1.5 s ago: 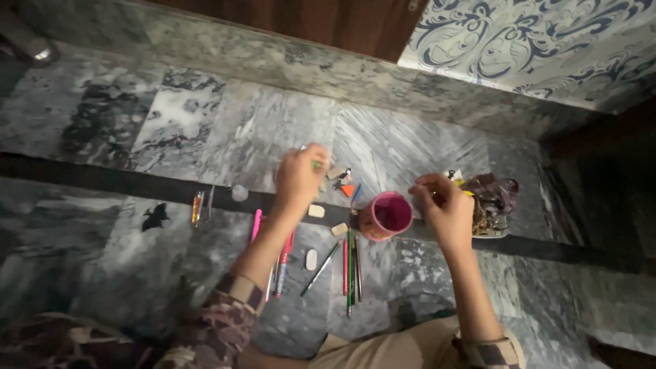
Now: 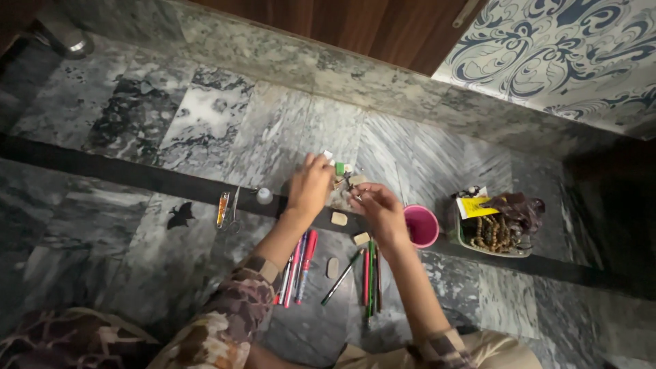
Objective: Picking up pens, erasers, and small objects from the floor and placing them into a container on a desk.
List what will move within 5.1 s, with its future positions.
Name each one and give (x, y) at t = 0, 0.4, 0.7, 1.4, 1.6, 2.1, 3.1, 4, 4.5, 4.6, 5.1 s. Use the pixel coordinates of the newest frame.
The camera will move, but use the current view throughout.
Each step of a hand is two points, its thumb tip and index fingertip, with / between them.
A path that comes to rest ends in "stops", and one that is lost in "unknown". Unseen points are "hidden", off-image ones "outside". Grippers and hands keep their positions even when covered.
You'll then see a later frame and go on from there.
left hand: (328, 179)/(330, 175) (405, 213)/(403, 211) (381, 201)/(384, 196) (345, 179)/(345, 177) (350, 181)/(349, 178) (318, 181)/(317, 174) (258, 192)/(259, 183) (185, 215)/(193, 206) (175, 222)/(168, 208) (161, 211)/(163, 206) (290, 194)/(283, 168)
right hand: (368, 194)/(364, 188) (422, 223)/(422, 215) (423, 226)/(427, 213) (364, 185)/(375, 178) (370, 181)/(374, 177) (351, 179)/(364, 177) (351, 203)/(356, 197) (195, 220)/(191, 206) (198, 214)/(194, 206) (204, 209)/(201, 202) (341, 210)/(305, 197)

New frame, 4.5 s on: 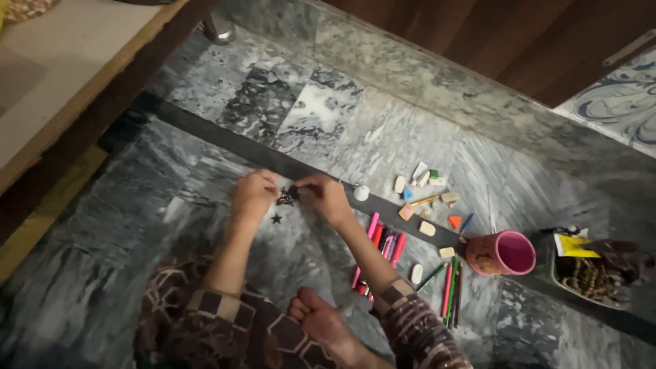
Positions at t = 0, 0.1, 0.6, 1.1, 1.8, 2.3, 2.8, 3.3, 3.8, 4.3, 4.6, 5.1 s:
small white and blue tube: (419, 170) (419, 170) (419, 170) (439, 190) (478, 230) (462, 237) (264, 155) (274, 156) stops
small blue eraser: (408, 194) (408, 194) (408, 194) (408, 194) (408, 194) (408, 194) (408, 194) (408, 194) (394, 181) (381, 168) (383, 165) (380, 161)
left hand: (280, 196)/(276, 182) (274, 183)/(277, 179) (403, 191)/(400, 165) (420, 173)/(415, 163) (483, 234)/(501, 205) (463, 240)/(466, 205) (265, 167)/(260, 157) (350, 173)/(360, 164) (407, 181)/(405, 175) (378, 161)/(379, 160) (385, 170)/(387, 159) (376, 164)/(380, 161)
right hand: (304, 192)/(301, 184) (313, 189)/(309, 182) (466, 213)/(426, 195) (577, 255)/(552, 240) (513, 244)/(504, 242) (493, 250)/(485, 252) (432, 217)/(429, 212) (480, 193)/(471, 188) (519, 236)/(514, 231) (528, 242)/(521, 237) (517, 242)/(509, 237) (442, 240)/(443, 230)

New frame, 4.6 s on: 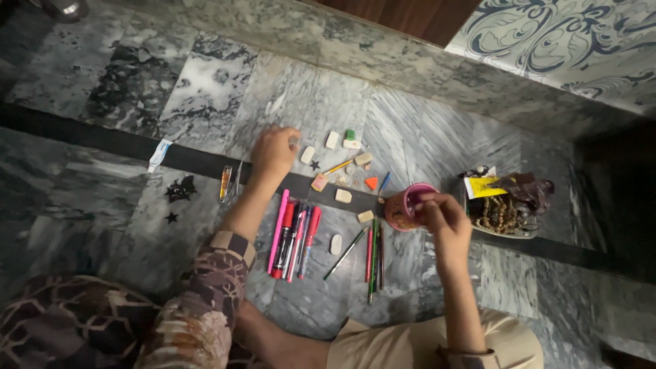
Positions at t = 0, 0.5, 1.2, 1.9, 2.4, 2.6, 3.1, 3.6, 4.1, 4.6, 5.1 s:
small blue eraser: (293, 142) (290, 139) (313, 152) (343, 196) (344, 223) hidden hidden hidden hidden hidden hidden
white rounded eraser: (308, 155) (308, 155) (327, 177) (348, 201) hidden hidden hidden hidden hidden hidden hidden
white rectangular eraser: (332, 139) (332, 139) (332, 139) (332, 139) (332, 139) (332, 139) (332, 139) (332, 139) (341, 134) stops
left hand: (296, 147)/(296, 135) (284, 143)/(288, 139) (316, 158)/(309, 143) (338, 203)/(352, 192) (342, 226)/(343, 219) (345, 241)/(342, 228) (358, 219)/(348, 204) (353, 215)/(359, 211) (334, 127)/(336, 125) (346, 134)/(347, 125) (351, 125)/(355, 120)
right hand: (430, 203)/(423, 199) (358, 215)/(358, 203) (345, 201)/(349, 185) (377, 226)/(380, 206) (374, 217)/(371, 208) (373, 222)/(370, 208) (364, 226)/(376, 207) (371, 225)/(383, 206) (370, 218)/(378, 206) (373, 202)/(377, 193) (376, 169)/(373, 159)

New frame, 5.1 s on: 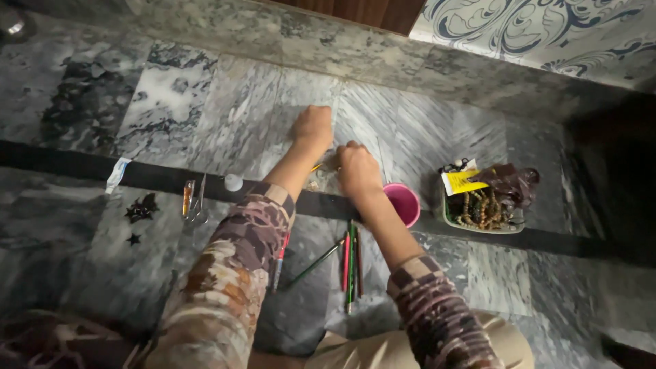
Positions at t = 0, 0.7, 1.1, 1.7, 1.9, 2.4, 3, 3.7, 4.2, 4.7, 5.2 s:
green eraser: hidden hidden (310, 152) (310, 150) (309, 149) (306, 146) (312, 126) (309, 134) (297, 142) (279, 143) (241, 145)
tan worn eraser: (342, 148) (348, 134) hidden hidden hidden hidden (297, 150) (295, 149) hidden hidden hidden
orange triangular eraser: (348, 186) (348, 186) (348, 186) (348, 186) (348, 186) (348, 186) hidden hidden hidden hidden (257, 163)
left hand: (321, 123)/(325, 118) (316, 145)/(308, 132) (309, 143)/(305, 134) (309, 142)/(304, 134) (305, 140)/(301, 130) (310, 155)/(302, 138) (286, 124)/(304, 124) (285, 127)/(294, 128) (277, 135)/(283, 136) (240, 131)/(259, 134) (228, 144)/(243, 129)
right hand: (346, 168)/(343, 158) (348, 146)/(347, 128) (340, 141)/(340, 141) (346, 145)/(347, 143) (340, 138)/(351, 135) (330, 143)/(326, 135) (299, 157)/(301, 142) (355, 182)/(359, 176) (338, 172)/(340, 166) (332, 162)/(332, 152) (261, 143)/(251, 131)

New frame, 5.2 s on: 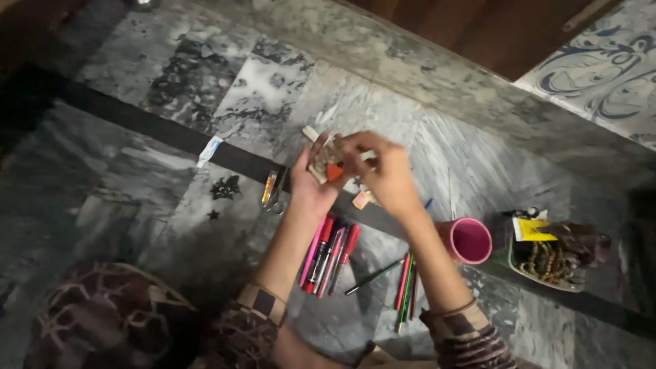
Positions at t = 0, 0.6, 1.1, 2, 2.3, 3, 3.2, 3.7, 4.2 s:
green eraser: (322, 151) (279, 144) (311, 134) hidden hidden (329, 116) stops
orange triangular eraser: (333, 171) (276, 172) (314, 159) (312, 133) (312, 124) stops
short blue pencil: (427, 204) (427, 204) (427, 204) (427, 204) (427, 204) (455, 208) (464, 210) (494, 214) (384, 248)
left hand: (305, 146)/(324, 135) (242, 148)/(254, 141) (276, 135)/(291, 127) (308, 98)/(320, 92) (312, 101)/(310, 93) (377, 179)/(376, 176) (395, 173)/(387, 167) (409, 191)/(403, 186) (409, 186)/(408, 186)
right hand: (353, 155)/(347, 142) (306, 143)/(301, 129) (321, 134)/(322, 114) (324, 111)/(321, 100) (343, 119)/(347, 107) (425, 189)/(432, 184) (426, 180)/(424, 182) (489, 223)/(480, 216) (385, 261)/(383, 249)

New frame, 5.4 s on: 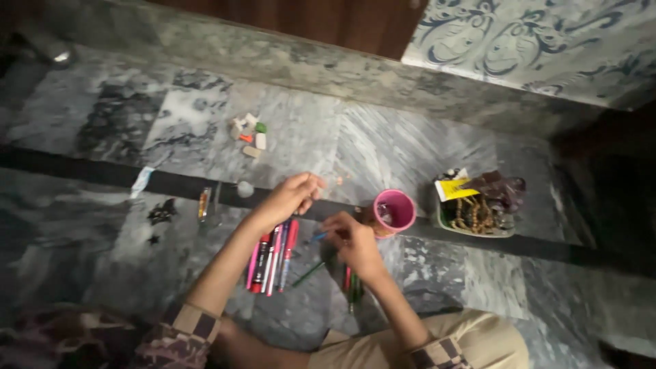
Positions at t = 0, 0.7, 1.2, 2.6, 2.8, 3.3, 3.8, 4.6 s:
short blue pencil: (320, 237) (270, 204) hidden hidden hidden hidden hidden hidden
short yellow pencil: hidden (277, 214) (276, 204) hidden hidden hidden hidden (141, 199)
green pencil: (309, 273) (309, 273) (311, 229) (333, 182) (380, 199) (318, 185) (150, 208) (134, 205)
left hand: (314, 182)/(323, 190) (275, 205)/(283, 192) (272, 210)/(281, 192) (333, 194)/(331, 190) (390, 205)/(383, 196) (333, 184)/(338, 181) (167, 186)/(174, 175) (115, 188)/(121, 168)
right hand: (330, 236)/(328, 226) (332, 255)/(327, 241) (311, 246)/(313, 237) (414, 217)/(418, 210) (399, 218)/(406, 215) (347, 214)/(346, 204) (294, 189)/(295, 181) (184, 214)/(183, 205)

